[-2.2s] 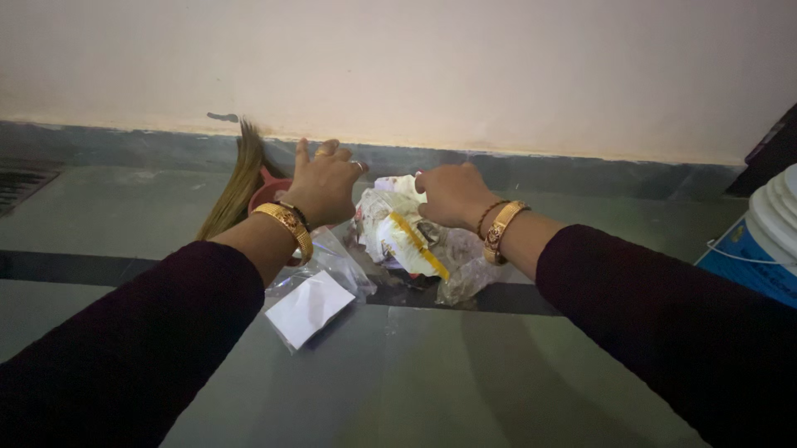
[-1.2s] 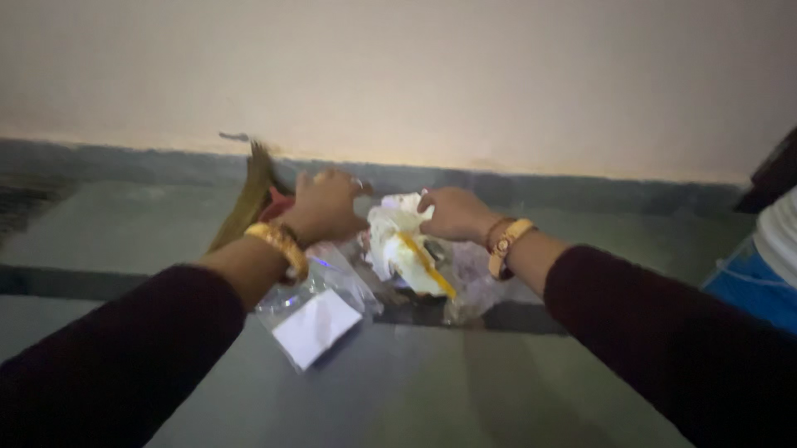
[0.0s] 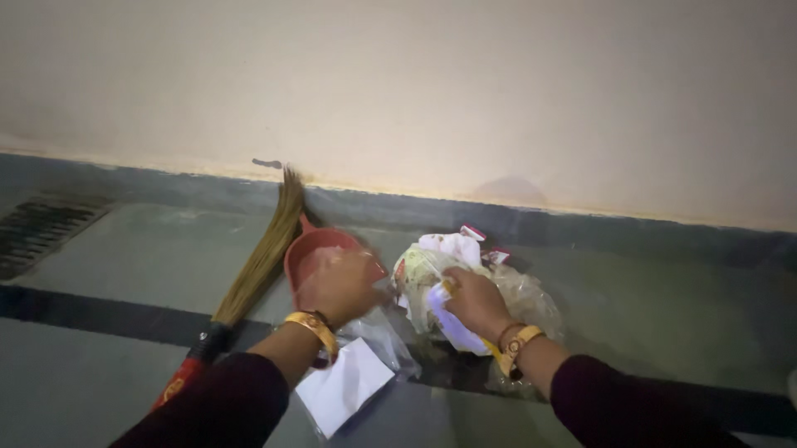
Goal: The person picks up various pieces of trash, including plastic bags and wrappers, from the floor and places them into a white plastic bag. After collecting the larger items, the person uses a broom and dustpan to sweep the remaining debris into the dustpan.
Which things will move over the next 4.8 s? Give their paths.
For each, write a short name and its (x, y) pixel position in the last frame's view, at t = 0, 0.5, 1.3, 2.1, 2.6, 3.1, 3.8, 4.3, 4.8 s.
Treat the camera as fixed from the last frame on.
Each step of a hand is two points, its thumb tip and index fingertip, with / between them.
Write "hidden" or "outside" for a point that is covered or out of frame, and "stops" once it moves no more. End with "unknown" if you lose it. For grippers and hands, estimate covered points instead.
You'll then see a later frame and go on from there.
clear plastic pouch: (355, 342) (342, 335) (356, 344) (377, 311) (381, 324) (370, 346) (374, 350) (354, 341) (339, 311)
white and yellow wrapper: (458, 321) (462, 312) (462, 255) (472, 193) (406, 273) hidden hidden hidden hidden
red printed card with white back: (345, 386) (340, 388) (350, 386) (379, 327) (391, 341) (400, 359) (398, 375) (392, 371) (365, 323)
left hand: (379, 291)/(366, 266) (330, 313)/(309, 266) (362, 280)/(350, 262) (356, 292)/(355, 294) (360, 310)/(355, 312) (372, 299)/(350, 278) (350, 291)/(356, 287) (330, 273)/(334, 261) (300, 267)/(302, 269)
right hand: (446, 305)/(445, 275) (456, 286)/(459, 273) (482, 246)/(484, 226) (507, 180)/(507, 159) (430, 259)/(425, 244) (405, 339)/(392, 334) (374, 335)/(354, 330) (368, 344)/(359, 330) (430, 307)/(439, 272)

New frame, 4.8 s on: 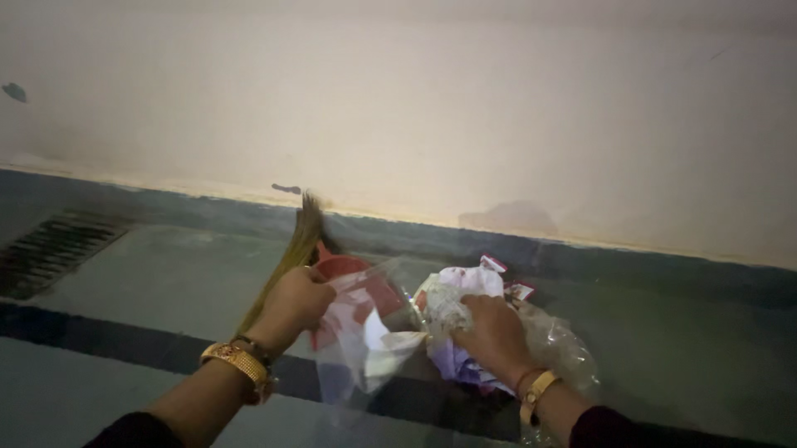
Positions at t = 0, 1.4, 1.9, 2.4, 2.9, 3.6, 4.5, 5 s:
clear plastic pouch: (364, 336) (385, 357) (408, 355) (423, 356) (411, 375) (434, 375) (399, 356) (392, 373)
crumpled newspaper: (446, 309) (501, 258) (474, 237) (440, 303) (436, 316) (436, 366) (411, 359) (400, 381)
white plastic bag with red logo: (473, 281) (473, 281) (473, 281) (473, 281) (473, 281) (473, 281) (475, 287) (496, 279)
red printed card with white back: (389, 348) (406, 368) (430, 364) (440, 383) (405, 398) hidden (352, 330) (342, 346)
left hand: (326, 291)/(327, 293) (368, 296)/(361, 297) (363, 285)/(366, 302) (396, 295)/(389, 306) (411, 288)/(407, 313) (400, 298)/(411, 292) (413, 303)/(407, 302) (425, 327)/(418, 320)
right hand: (453, 333)/(462, 297) (522, 260)/(544, 237) (511, 240)/(523, 210) (451, 287)/(467, 271) (440, 320)/(451, 298) (429, 349)/(422, 335) (461, 368)/(461, 347) (508, 265)/(504, 256)

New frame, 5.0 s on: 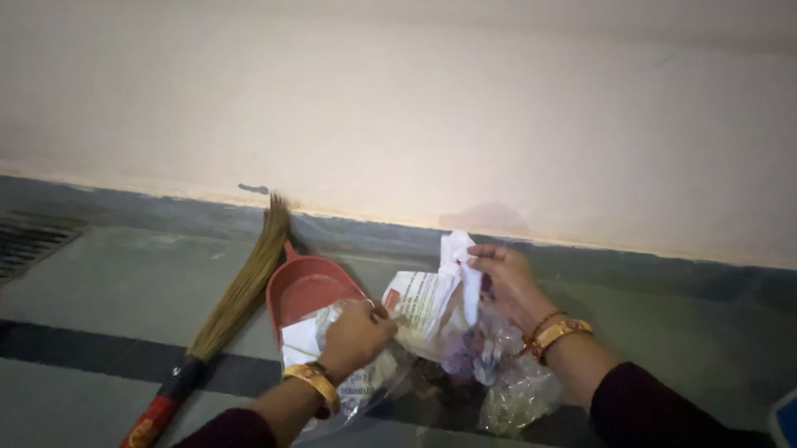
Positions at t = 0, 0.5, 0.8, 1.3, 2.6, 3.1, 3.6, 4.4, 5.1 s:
clear plastic pouch: (355, 371) (354, 391) (354, 391) (354, 391) (354, 391) (354, 391) (354, 391) (362, 364) (375, 326)
crumpled newspaper: (364, 380) (388, 368) (388, 368) (388, 368) (388, 368) (388, 368) (388, 368) (388, 340) (389, 325)
white plastic bag with red logo: (458, 276) (463, 278) (451, 294) (432, 291) (422, 342) (411, 291) (333, 216) (284, 330) (270, 316)
red printed card with white back: (303, 345) (326, 392) (326, 392) (326, 392) (326, 392) (326, 392) (326, 392) hidden hidden
left hand: (391, 326)/(384, 320) (444, 318)/(415, 286) (434, 289)/(423, 288) (380, 248)/(377, 248) (409, 252)/(379, 261) (330, 233)/(328, 220) (293, 174)/(297, 122) (324, 296)/(330, 260) (325, 296)/(312, 253)
right hand: (471, 263)/(467, 256) (477, 254)/(467, 239) (466, 261)/(461, 240) (494, 262)/(487, 248) (429, 252)/(424, 265) (456, 223)/(454, 237) (394, 256)/(394, 245) (399, 417)/(380, 344) (417, 321)/(407, 310)

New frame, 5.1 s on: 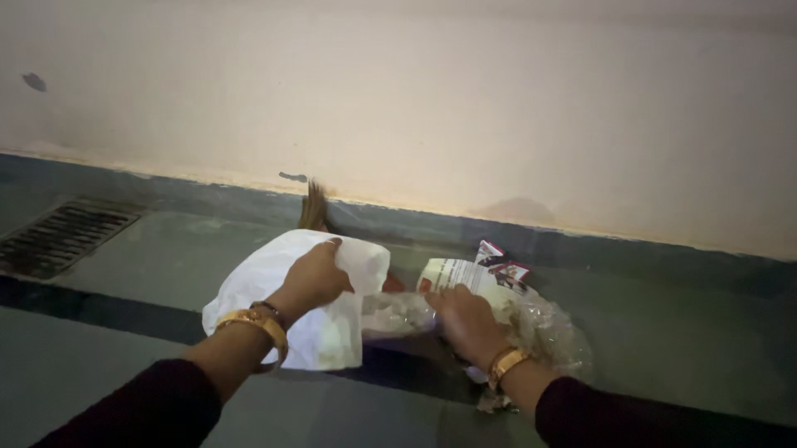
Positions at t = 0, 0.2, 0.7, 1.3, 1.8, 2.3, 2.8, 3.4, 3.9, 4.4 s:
clear plastic pouch: (396, 316) (406, 296) (435, 276) (427, 320) (441, 260) (477, 203) (428, 258) (488, 302) (439, 324) hidden
crumpled newspaper: (411, 316) (427, 298) (497, 400) stops
white plastic bag with red logo: (296, 301) (295, 286) (292, 299) (319, 284) (332, 259) (354, 285) (345, 309) (376, 310) (368, 308) (453, 280)
red printed card with white back: hidden hidden (416, 295) (416, 350) (461, 328) (454, 411) stops
left hand: (349, 284)/(339, 241) (332, 263)/(340, 229) (374, 281)/(368, 249) (393, 256)/(396, 250) (362, 248)/(358, 203) (421, 282)/(377, 205) (440, 276)/(433, 238) (379, 295)/(388, 248) (392, 225)/(400, 226) (431, 278)/(462, 237)
right hand: (441, 314)/(431, 302) (455, 290)/(446, 282) (493, 266)/(475, 276) (438, 274)/(449, 246) (515, 207)/(492, 190) (560, 187)/(548, 183) (446, 229)/(465, 211) (485, 249)/(478, 248) (428, 268)/(419, 268) (424, 286)/(413, 272)

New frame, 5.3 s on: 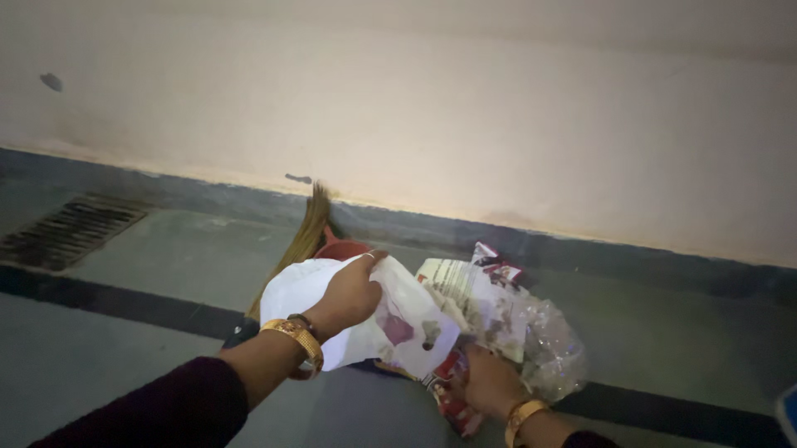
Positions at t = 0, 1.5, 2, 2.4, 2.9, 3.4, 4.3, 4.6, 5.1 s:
white and yellow wrapper: (396, 371) (396, 371) (396, 371) (396, 371) (396, 371) (439, 378) (433, 329) (398, 333) (401, 350)
white plastic bag with red logo: (355, 314) (331, 317) (340, 329) (351, 312) (335, 291) (339, 312) (335, 316) (336, 319) (341, 321)
red printed card with white back: (455, 392) (414, 338) (387, 356) (380, 332) (370, 296) (381, 320) hidden hidden hidden
left hand: (372, 284)/(382, 251) (376, 317)/(378, 274) (375, 296)/(375, 254) (363, 281)/(362, 244) (341, 262)/(328, 227) (354, 284)/(341, 251) (373, 305)/(366, 266) (377, 311)/(376, 273) (376, 312)/(378, 273)
right hand: (457, 374)/(460, 347) (432, 321)/(425, 313) (397, 313)/(392, 335) (387, 323)/(384, 291) (469, 327)/(464, 321) (454, 401)/(449, 382) (456, 318)/(461, 317) (409, 330)/(402, 314) (441, 353)/(454, 361)

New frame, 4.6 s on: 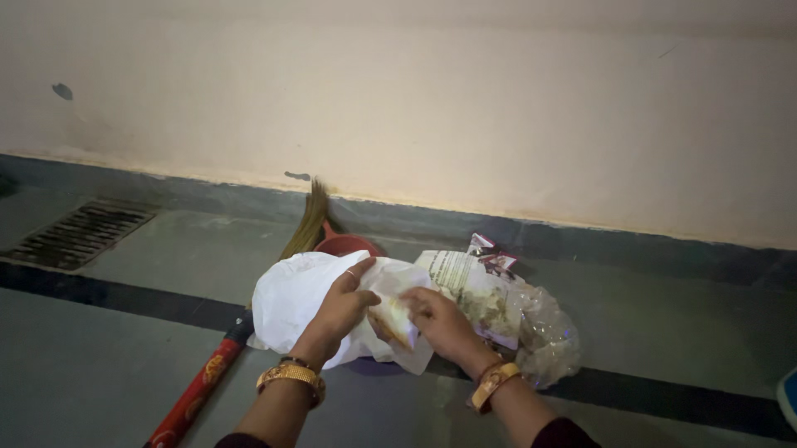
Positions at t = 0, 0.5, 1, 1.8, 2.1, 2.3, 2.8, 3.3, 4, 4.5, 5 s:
white and yellow wrapper: (396, 321) (399, 339) hidden hidden hidden hidden hidden hidden hidden hidden hidden
crumpled newspaper: (475, 373) (475, 373) (475, 373) (475, 373) (475, 373) (468, 374) (462, 327) (419, 322) (382, 322) (383, 309) (388, 309)
left hand: (376, 299)/(375, 261) (376, 300)/(377, 261) (375, 310)/(377, 257) (372, 311)/(362, 267) (372, 307)/(362, 264) (370, 307)/(361, 263) (365, 306)/(365, 277) (360, 310)/(374, 276) (354, 299)/(357, 258) (352, 283)/(337, 244) (359, 293)/(349, 252)
right hand: (410, 317)/(403, 301) (443, 338)/(457, 346) (388, 344)/(398, 360) (466, 332)/(466, 325) (502, 379)/(499, 385) (504, 390)/(494, 382) (480, 352)/(489, 342) (438, 320)/(435, 309) (398, 317)/(386, 298) (470, 330)/(470, 323) (448, 331)/(452, 324)

